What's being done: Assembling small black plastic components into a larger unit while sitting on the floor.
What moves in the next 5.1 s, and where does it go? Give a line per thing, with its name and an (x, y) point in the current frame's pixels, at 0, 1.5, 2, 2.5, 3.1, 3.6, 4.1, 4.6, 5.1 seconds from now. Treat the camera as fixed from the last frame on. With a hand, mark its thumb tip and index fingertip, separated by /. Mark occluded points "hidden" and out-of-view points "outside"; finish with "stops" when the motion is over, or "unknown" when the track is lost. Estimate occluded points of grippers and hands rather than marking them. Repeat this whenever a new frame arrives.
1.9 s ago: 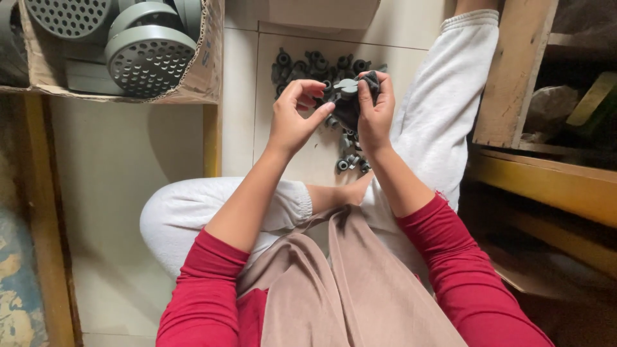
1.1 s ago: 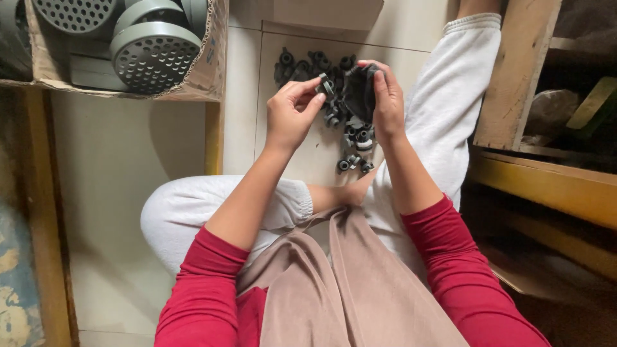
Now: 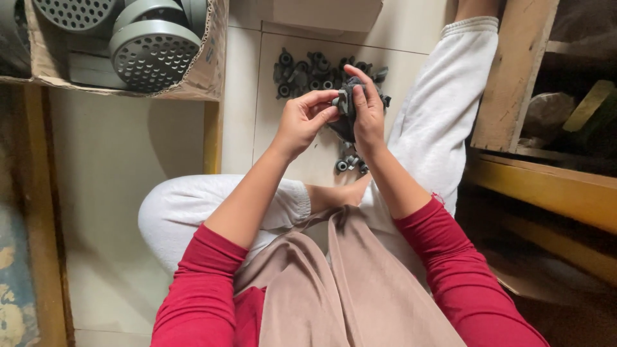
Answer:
dark grey cloth: (349, 114) (352, 120) (346, 122) (354, 55) outside (338, 74) (347, 102) (341, 116) (356, 123)
small grey plastic part: (343, 101) (353, 110) (336, 96) (365, 17) hidden hidden hidden hidden hidden
small grey plastic part: hidden hidden hidden hidden hidden (282, 88) (332, 92) (335, 97) (346, 120)
left hand: (336, 108)/(340, 94) (343, 116)/(352, 115) (334, 113)/(336, 89) (309, 120)/(301, 92) (294, 120)/(295, 103) (283, 114)/(285, 96) (327, 99)/(318, 82) (337, 114)/(338, 100) (340, 122)/(347, 110)
right hand: (358, 84)/(351, 66) (358, 81)/(349, 75) (340, 89)/(336, 86) (375, 2)/(356, 16) outside (338, 63)/(338, 47) (352, 96)/(345, 78) (350, 93)/(335, 83) (350, 86)/(340, 87)

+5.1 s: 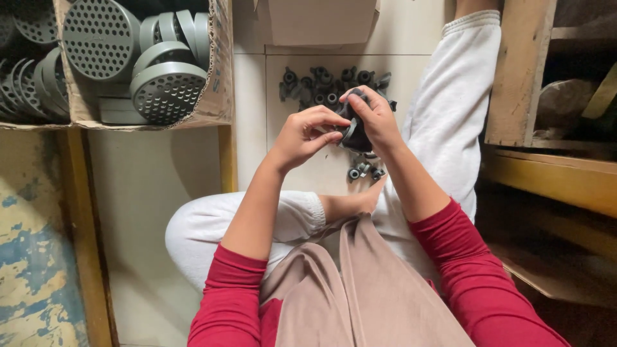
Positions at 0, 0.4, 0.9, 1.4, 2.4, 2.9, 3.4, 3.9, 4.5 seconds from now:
dark grey cloth: (359, 130) (352, 132) (347, 138) (350, 132) (345, 132) (355, 112) (349, 127) (345, 120) (347, 119)
small grey plastic part: (348, 129) (345, 125) (348, 114) (343, 112) (342, 118) (343, 112) (346, 117) (337, 103) (343, 111)
left hand: (342, 132)/(347, 119) (341, 127)/(344, 114) (345, 123)/(345, 113) (347, 123)/(334, 113) (340, 124)/(341, 111) (342, 119)/(338, 104) (341, 121)/(343, 106) (331, 107)/(332, 92) (345, 118)/(340, 103)
right hand: (349, 95)/(340, 98) (349, 96)/(342, 98) (350, 98)/(338, 107) (348, 94)/(340, 101) (346, 94)/(332, 97) (356, 91)/(350, 88) (350, 95)/(337, 92) (362, 98)/(337, 86) (363, 99)/(340, 86)

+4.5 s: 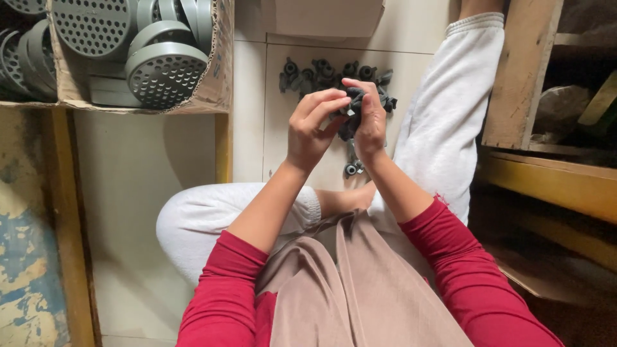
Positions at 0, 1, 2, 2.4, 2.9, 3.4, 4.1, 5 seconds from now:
dark grey cloth: (352, 114) (354, 114) (339, 138) (355, 109) outside (354, 128) (336, 120) (345, 105)
small grey plastic part: (349, 106) (345, 110) (335, 103) (359, 71) outside hidden hidden hidden
small grey plastic part: hidden hidden hidden hidden hidden hidden (303, 116) (334, 95)
left hand: (350, 113)/(348, 97) (348, 121)/(342, 105) (334, 120)/(332, 93) (312, 118)/(295, 89) (309, 114)/(292, 92) (301, 113)/(284, 91) (293, 120)/(299, 109) (340, 113)/(333, 89)
right hand: (370, 94)/(347, 80) (358, 91)/(349, 91) (332, 103)/(330, 99) (363, 74)/(351, 77) outside (349, 118)/(346, 110) (334, 109)/(335, 106) (347, 98)/(343, 75)

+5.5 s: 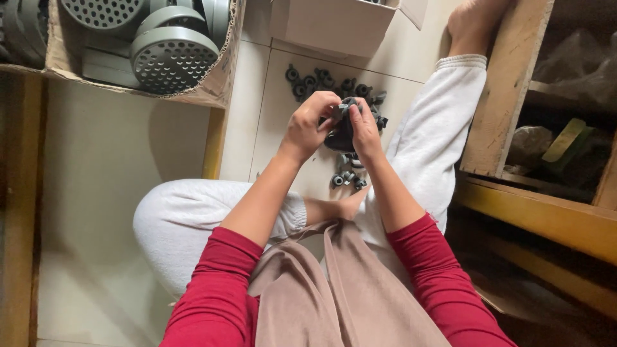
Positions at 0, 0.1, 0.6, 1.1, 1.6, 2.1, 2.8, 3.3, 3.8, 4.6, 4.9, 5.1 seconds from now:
dark grey cloth: (342, 132) (341, 132) (343, 133) (340, 130) (340, 136) (350, 126) (351, 114) (349, 120) (355, 111) (358, 120) (342, 130) (330, 136)
small grey plastic part: (342, 107) (342, 106) (344, 109) (331, 118) (341, 111) (346, 111) (335, 111) (337, 112) (339, 106) (349, 115) (347, 114) (333, 94)
left hand: (340, 116)/(341, 102) (338, 113)/(342, 103) (341, 124)/(342, 108) (330, 111)/(329, 118) (342, 125)/(341, 110) (330, 111)/(335, 101) (340, 122)/(339, 92) (344, 121)/(324, 92) (339, 114)/(335, 99) (344, 124)/(350, 111) (342, 117)/(345, 103) (327, 98)/(329, 85)
right hand: (355, 106)/(343, 104) (354, 105)/(341, 104) (356, 105)/(348, 105) (334, 121)/(333, 108) (350, 106)/(343, 111) (355, 104)/(352, 105) (358, 100)/(352, 93) (353, 100)/(351, 96) (365, 100)/(358, 91) (371, 95)/(356, 93) (350, 101)/(335, 96) (345, 108)/(336, 102)

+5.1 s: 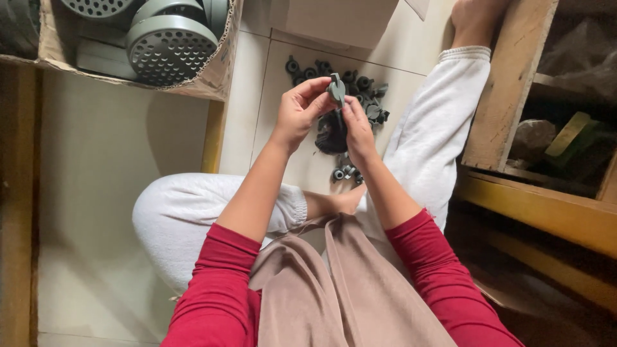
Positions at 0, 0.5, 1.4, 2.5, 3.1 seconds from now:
dark grey cloth: (333, 132) (342, 126) (341, 133) (349, 129) (343, 131)
small grey plastic part: (336, 90) (336, 98) (327, 88) (349, 114) (339, 100)
left hand: (331, 94)/(333, 80) (332, 99)/(336, 89) (322, 91)/(325, 81) (344, 111)/(351, 104) (340, 108)/(332, 87)
right hand: (348, 104)/(340, 98) (339, 117)/(341, 111) (333, 119)/(333, 117) (365, 98)/(358, 97) (347, 104)/(343, 95)

